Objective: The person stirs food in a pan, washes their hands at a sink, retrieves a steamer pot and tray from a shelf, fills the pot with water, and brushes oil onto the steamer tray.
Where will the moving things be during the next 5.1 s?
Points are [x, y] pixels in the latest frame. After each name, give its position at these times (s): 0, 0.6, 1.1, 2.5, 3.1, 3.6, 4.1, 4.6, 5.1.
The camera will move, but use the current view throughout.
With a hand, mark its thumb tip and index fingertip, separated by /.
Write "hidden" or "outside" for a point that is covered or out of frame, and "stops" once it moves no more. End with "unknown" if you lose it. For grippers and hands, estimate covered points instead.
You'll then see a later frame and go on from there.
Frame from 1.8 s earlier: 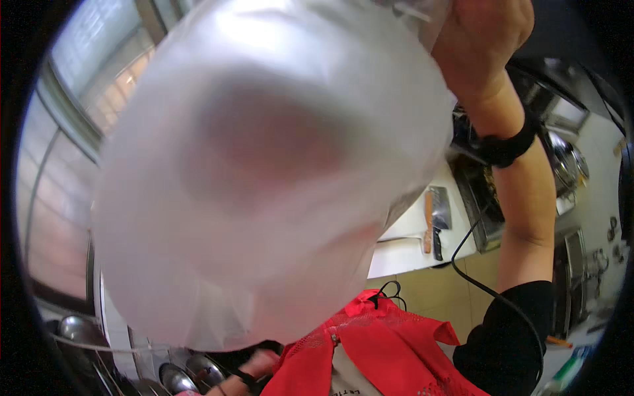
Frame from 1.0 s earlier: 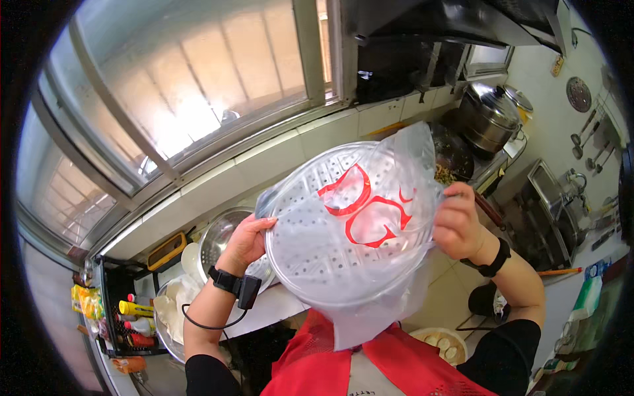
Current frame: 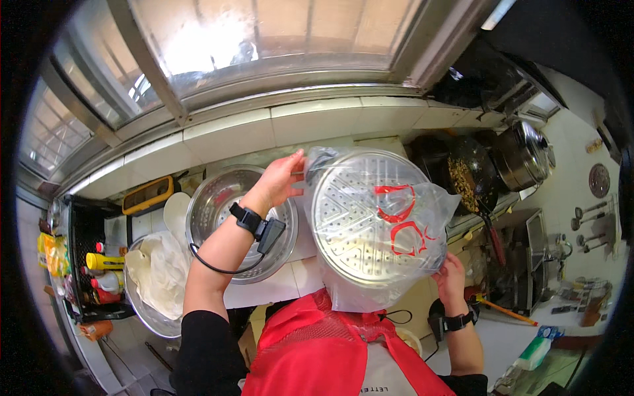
translucent plastic bag with red letters: [378, 228] [376, 231] [407, 244] [399, 238] [400, 234] [399, 233] [363, 250] [367, 264] [271, 244]
steel steamer pot with black handles: [372, 222] [372, 223] [375, 241] [387, 240] [387, 240] [387, 240] [363, 230] [377, 236] [404, 244]
perforated steel steamer tray: [372, 218] [371, 218] [387, 223] [387, 227] [387, 227] [387, 227] [376, 228] [374, 240] [411, 248]
left hand: [302, 151]/[311, 162] [315, 189]/[303, 180] [412, 228]/[422, 208] [415, 202]/[418, 197] [405, 142]/[403, 137] [396, 323]/[393, 306] [289, 237]/[270, 211] [313, 216]/[310, 210] [169, 207]/[172, 204]
right hand: [445, 257]/[445, 250] [436, 258]/[429, 251] [387, 305]/[382, 286] [386, 247]/[389, 244] [395, 276]/[394, 268] [408, 298]/[400, 296] [399, 280]/[393, 267] [432, 287]/[424, 273] [462, 297]/[451, 278]

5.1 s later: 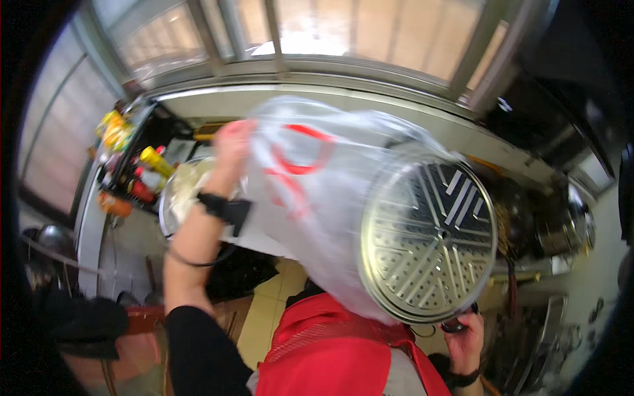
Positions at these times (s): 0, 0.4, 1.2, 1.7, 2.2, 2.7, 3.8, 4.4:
translucent plastic bag with red letters: [315, 188] [192, 166] [215, 175] stops
steel steamer pot with black handles: [428, 243] [423, 226] [398, 213] [396, 213] [403, 216] [398, 214] stops
perforated steel steamer tray: [432, 238] [428, 221] [408, 207] [404, 208] [395, 164] [277, 171] [297, 169] [297, 169]
left hand: [249, 124]/[252, 125] [118, 176]/[120, 182] [364, 277]/[377, 265] [391, 221]/[397, 204] [392, 173]/[379, 162] [288, 184]/[268, 175] [360, 265]/[365, 259] [359, 259]/[360, 255]
right hand: [464, 317]/[460, 295] [451, 300]/[447, 281] [426, 272]/[425, 262] [431, 265]/[433, 255] [428, 268]/[423, 261] [425, 270]/[421, 264] [432, 264]/[421, 259] [425, 268]/[421, 261]

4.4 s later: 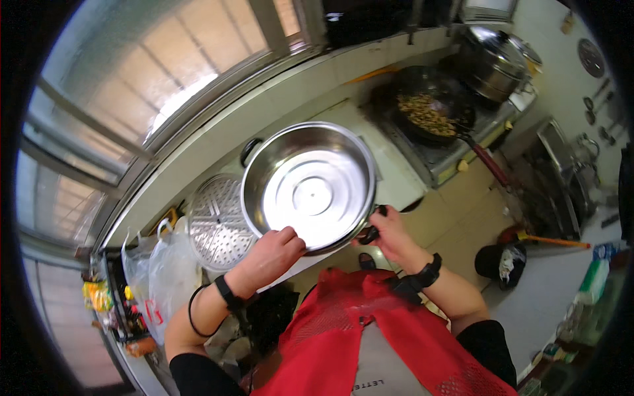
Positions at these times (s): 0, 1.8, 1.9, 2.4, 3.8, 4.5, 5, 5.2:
steel steamer pot with black handles: [311, 192] [522, 241] [534, 236] [563, 182] [557, 150] stops
shallow steel insert basin: [309, 188] [246, 168] [247, 167] [322, 148] hidden hidden hidden hidden
left hand: [300, 254]/[298, 250] [299, 216]/[299, 197] [303, 221]/[304, 192] [496, 175]/[490, 170] [555, 147]/[554, 143] [560, 149]/[561, 147] [557, 153]/[557, 151] [556, 154]/[557, 153]
right hand: [367, 214]/[362, 210] [529, 272]/[525, 274] [541, 267]/[537, 269] [575, 219]/[571, 217] [564, 173]/[562, 173] [571, 170]/[573, 166] [569, 162]/[568, 158] [567, 164]/[566, 160]

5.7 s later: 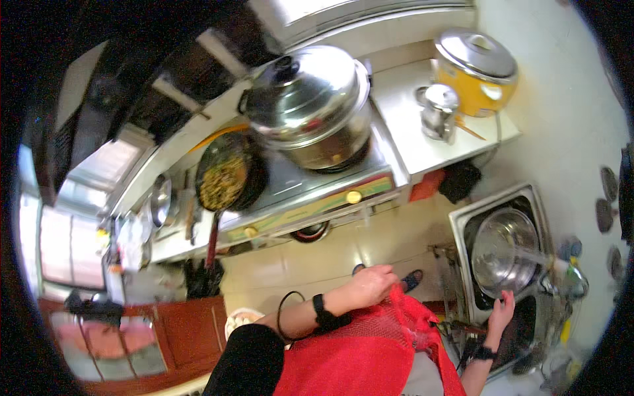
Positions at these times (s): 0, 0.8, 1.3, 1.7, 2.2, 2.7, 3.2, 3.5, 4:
black wok of food with red handle: [228, 172] [228, 172] [228, 172] [227, 180] [223, 186] [221, 194] [306, 304] [368, 361] [387, 354]
metal spoon: hidden hidden hidden hidden hidden hidden [309, 309] [343, 352] [373, 353]
left hand: [388, 289]/[393, 281] [338, 301]/[340, 294] [232, 288]/[241, 287] [223, 247]/[233, 253] [225, 241]/[227, 246] [229, 276]/[229, 273] [256, 353]/[259, 352] [292, 373]/[293, 371] [324, 356]/[327, 353]
right hand: [496, 298]/[502, 289] [547, 265]/[549, 259] [542, 288]/[545, 279] [341, 287]/[341, 275] [212, 266]/[224, 267] [224, 284]/[231, 272] [239, 347]/[260, 338] [277, 362]/[299, 362] [315, 347]/[324, 347]

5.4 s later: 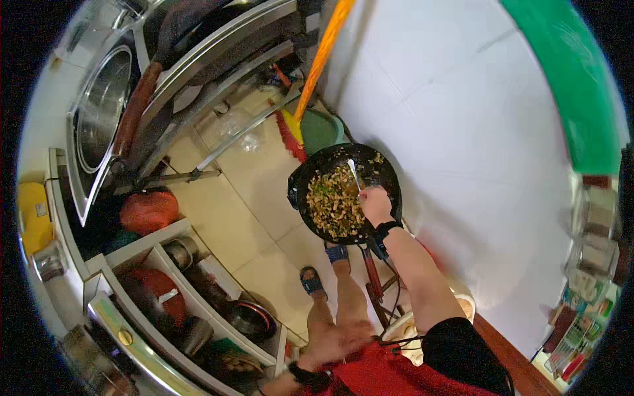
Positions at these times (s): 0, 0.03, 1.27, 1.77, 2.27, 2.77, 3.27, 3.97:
metal spoon: [355, 174] [356, 176] [296, 197] [286, 202] hidden hidden hidden hidden
left hand: [347, 328]/[352, 318] [358, 331]/[363, 321] [351, 343]/[349, 330] [233, 354]/[224, 331] [148, 320]/[151, 306] [144, 334]/[150, 325] [235, 382]/[239, 378] [169, 338]/[174, 331]
right hand: [361, 192]/[362, 193] [359, 187]/[361, 188] [306, 198]/[305, 190] [323, 208]/[315, 191] [136, 193]/[137, 180] [91, 201]/[92, 199] [104, 274]/[103, 265] [96, 180]/[101, 167]

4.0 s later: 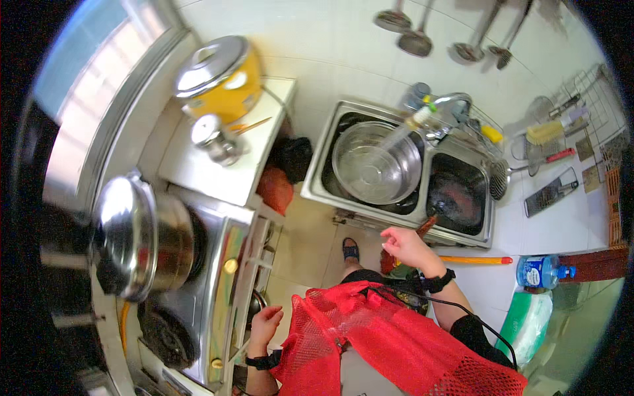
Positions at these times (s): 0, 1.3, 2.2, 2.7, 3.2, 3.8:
left hand: [282, 313]/[280, 309] [340, 131]/[340, 123] [330, 234]/[328, 234] [295, 285]/[291, 280] [314, 359]/[313, 356] [289, 346]/[283, 343]
right hand: [386, 246]/[386, 236] [408, 207]/[415, 209] [415, 200]/[413, 196] [363, 219]/[358, 213] [260, 291]/[253, 289] [229, 343]/[250, 333]

